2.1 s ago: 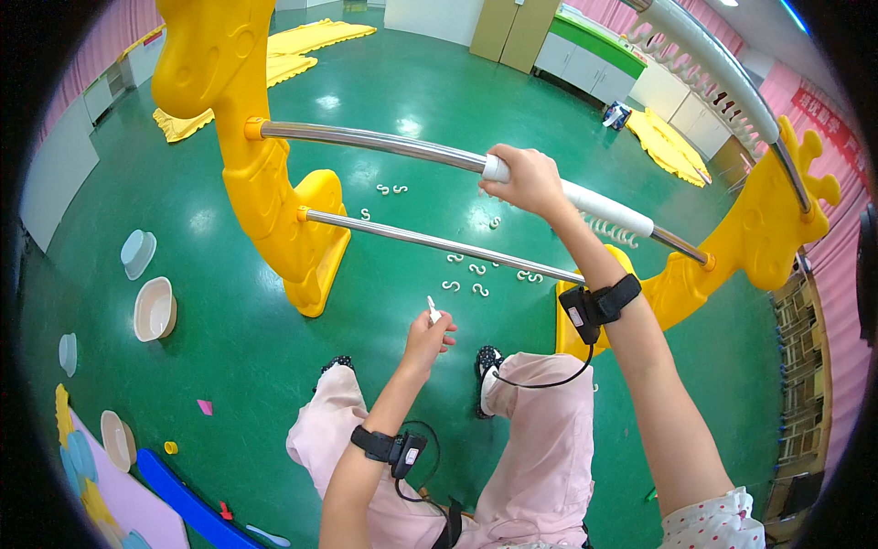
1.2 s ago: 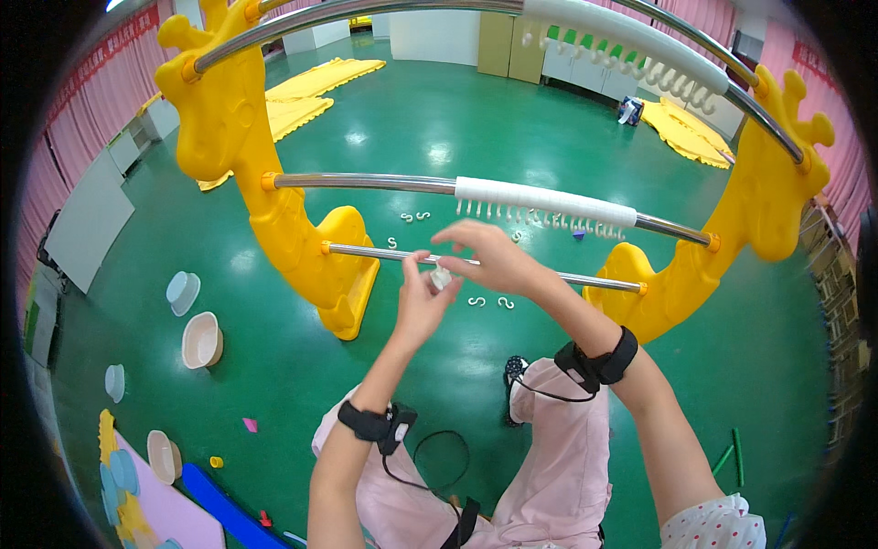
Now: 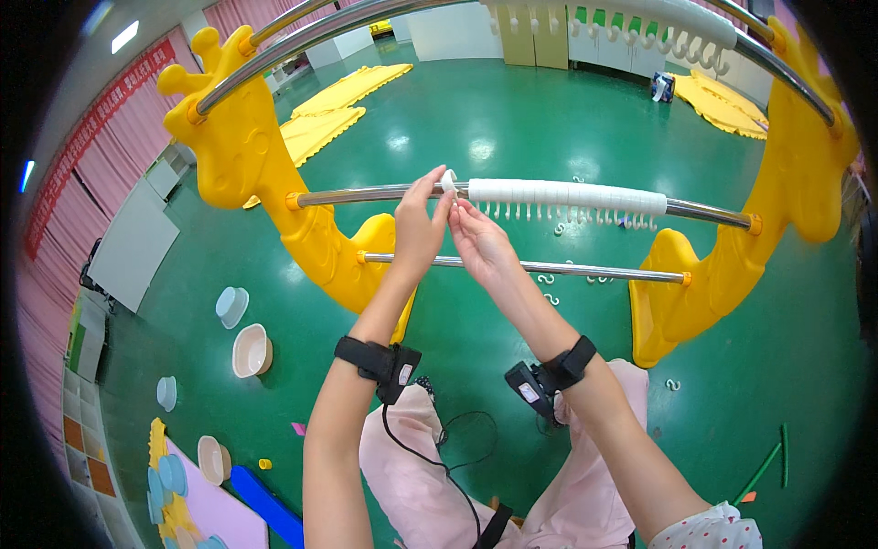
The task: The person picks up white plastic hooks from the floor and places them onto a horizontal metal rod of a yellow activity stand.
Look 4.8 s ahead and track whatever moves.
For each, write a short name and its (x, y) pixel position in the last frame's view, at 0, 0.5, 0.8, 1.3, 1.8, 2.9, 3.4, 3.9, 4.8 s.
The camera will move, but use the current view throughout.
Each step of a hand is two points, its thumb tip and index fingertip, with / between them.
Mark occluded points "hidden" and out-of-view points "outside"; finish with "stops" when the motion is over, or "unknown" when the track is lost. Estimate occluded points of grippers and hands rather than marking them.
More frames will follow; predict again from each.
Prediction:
white plastic S-hook: (449, 184) (454, 187) (459, 187) (461, 195) (469, 193) stops
left hand: (449, 192)/(443, 167) (453, 191)/(448, 179) (456, 194)/(453, 181) (456, 200)/(454, 185) (462, 204)/(450, 186) (469, 206)/(462, 184) (470, 204)/(459, 183) (463, 207)/(460, 177) (470, 217)/(476, 171)
right hand: (459, 206)/(455, 199) (449, 212)/(449, 213) (455, 208)/(454, 214) (458, 213)/(459, 218) (487, 185)/(494, 175) (498, 206)/(510, 190) (498, 212)/(514, 193) (500, 207)/(504, 185) (499, 214)/(519, 183)

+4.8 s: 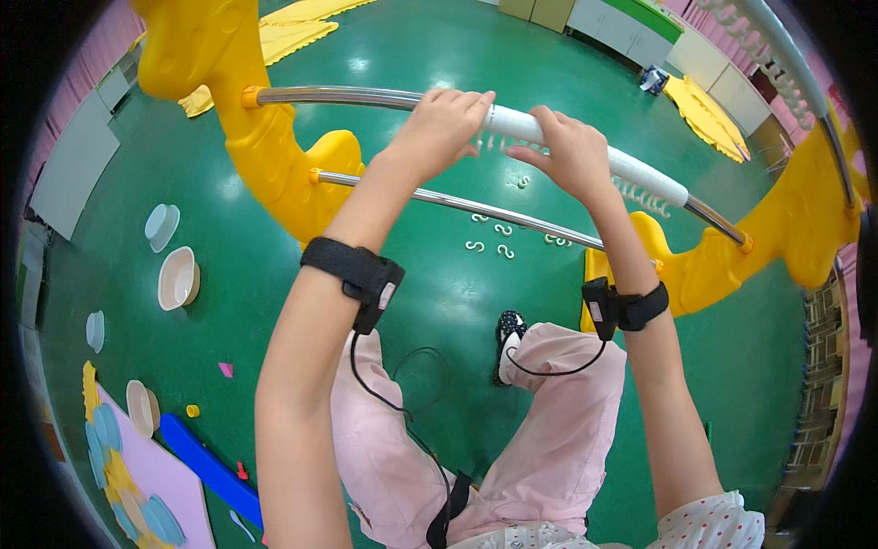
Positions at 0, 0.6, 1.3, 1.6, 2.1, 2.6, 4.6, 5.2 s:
white plastic S-hook: hidden hidden (458, 253) (448, 277) (448, 277) (468, 313) (812, 86) (812, 80)
white plastic S-hook: hidden hidden hidden (461, 282) (461, 282) (487, 310) hidden hidden
white plastic S-hook: hidden hidden (454, 225) (454, 225) (466, 260) hidden hidden hidden
left hand: (465, 144)/(491, 94) (414, 326)/(437, 279) (445, 272)/(438, 255) (447, 283)/(437, 266) (452, 295)/(450, 283) (436, 326)/(429, 326) (787, 58)/(743, 38) (777, 52)/(729, 29)
right hand: (504, 149)/(534, 122) (464, 321)/(451, 313) (461, 259)/(461, 252) (474, 234)/(472, 219) (482, 267)/(490, 263) (471, 329)/(482, 315) unknown

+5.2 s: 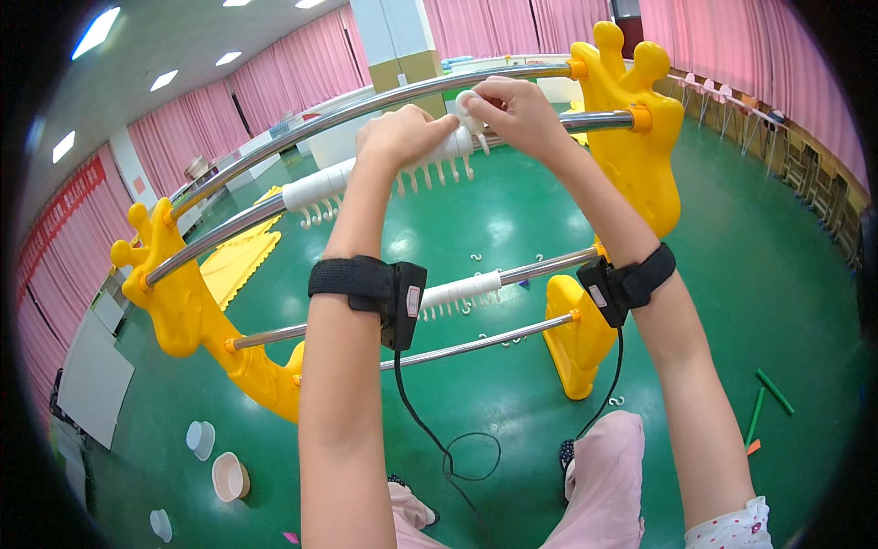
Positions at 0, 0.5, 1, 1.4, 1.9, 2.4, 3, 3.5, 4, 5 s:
white plastic S-hook: (469, 115) (473, 126) (485, 139) (485, 139) (489, 136) (481, 138) stops
white plastic S-hook: hidden hidden (522, 72) (503, 106) (486, 95) (488, 88) (498, 95) (507, 103) (516, 99) (491, 124)
left hand: (454, 121)/(428, 142) (446, 118)/(420, 133) (456, 115)/(429, 127) (480, 119)/(432, 137) (445, 122)/(426, 130) (437, 122)/(423, 124) (431, 123)/(411, 126) (433, 125)/(412, 129) (436, 122)/(414, 129) (434, 124)/(419, 133)
right hand: (467, 100)/(471, 106) (468, 107)/(482, 118) (509, 59)/(510, 48) (493, 108)/(486, 117) (488, 151)/(496, 137) (480, 156)/(483, 127) (478, 157)/(483, 124) (478, 154)/(487, 123) (512, 128)/(492, 90) (492, 113)/(467, 107)

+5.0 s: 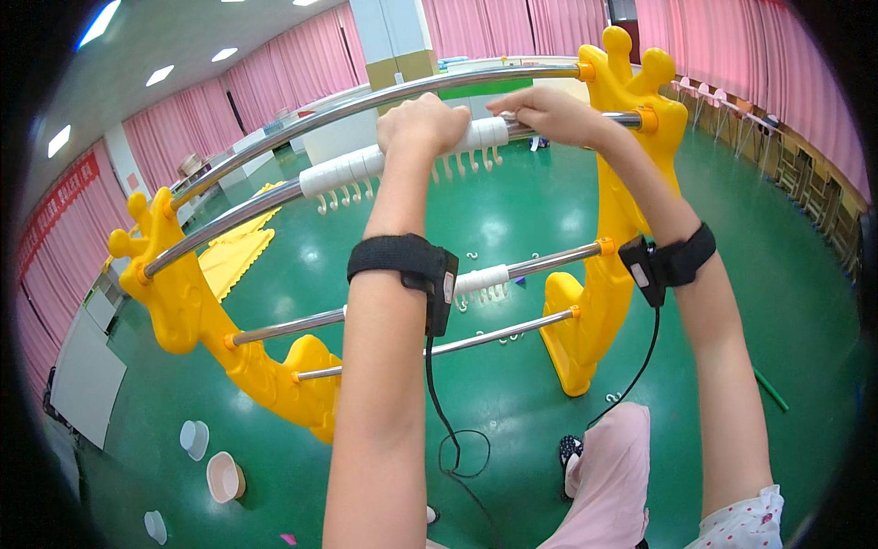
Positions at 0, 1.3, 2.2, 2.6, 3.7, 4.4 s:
white plastic S-hook: (510, 117) (517, 109) (518, 128) (521, 128) (510, 132) (499, 135)
right hand: (509, 107)/(484, 100) (528, 116)/(530, 109) (516, 154)/(516, 121) (509, 155)/(517, 125) (507, 164)/(488, 135) (490, 170)/(490, 151)

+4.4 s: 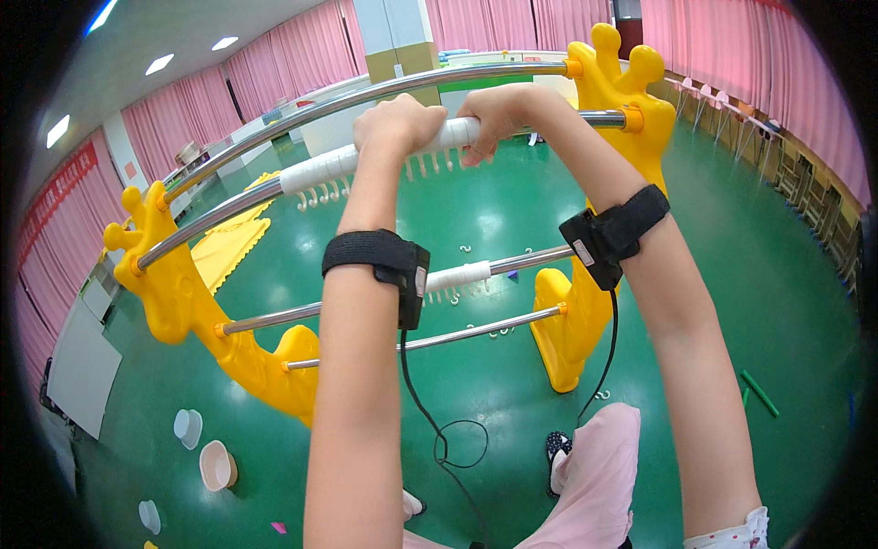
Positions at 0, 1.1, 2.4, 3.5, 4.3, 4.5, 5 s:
white plastic S-hook: hidden hidden hidden (477, 342) (285, 250) (267, 193) (284, 171)
white plastic S-hook: hidden (511, 302) (489, 262) (497, 264) stops
left hand: (434, 115)/(412, 123) (471, 308)/(463, 304) (481, 278)/(488, 248) (489, 334)/(473, 306) (290, 252)/(296, 239) (273, 190)/(270, 187) (285, 159)/(286, 174)
right hand: (469, 166)/(471, 147) (512, 286)/(510, 296) (487, 280)/(496, 285) (476, 363)/(472, 327) (292, 227)/(284, 220) (275, 175)/(276, 171) (288, 156)/(283, 149)

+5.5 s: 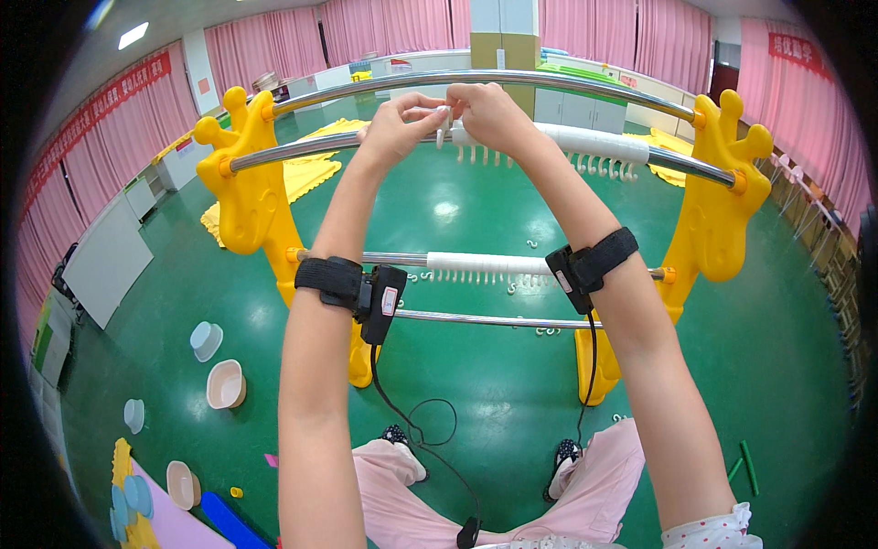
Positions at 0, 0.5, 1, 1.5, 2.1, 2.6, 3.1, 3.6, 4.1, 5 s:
left hand: (447, 113)/(440, 110) (448, 127)/(433, 124) (447, 157)/(437, 124) (422, 326)/(418, 288) (452, 432)/(452, 418) (469, 316)/(464, 276) (554, 274)/(545, 255) (595, 407)/(611, 398) (608, 426)/(625, 412) (638, 430)/(637, 426)
right hand: (466, 108)/(450, 106) (467, 116)/(457, 119) (464, 107)/(456, 112) (435, 130)/(444, 108) (446, 152)/(443, 116) (614, 297)/(611, 267) (651, 375)/(650, 362) (578, 541)/(600, 537) (611, 477)/(619, 466) (644, 443)/(644, 429)

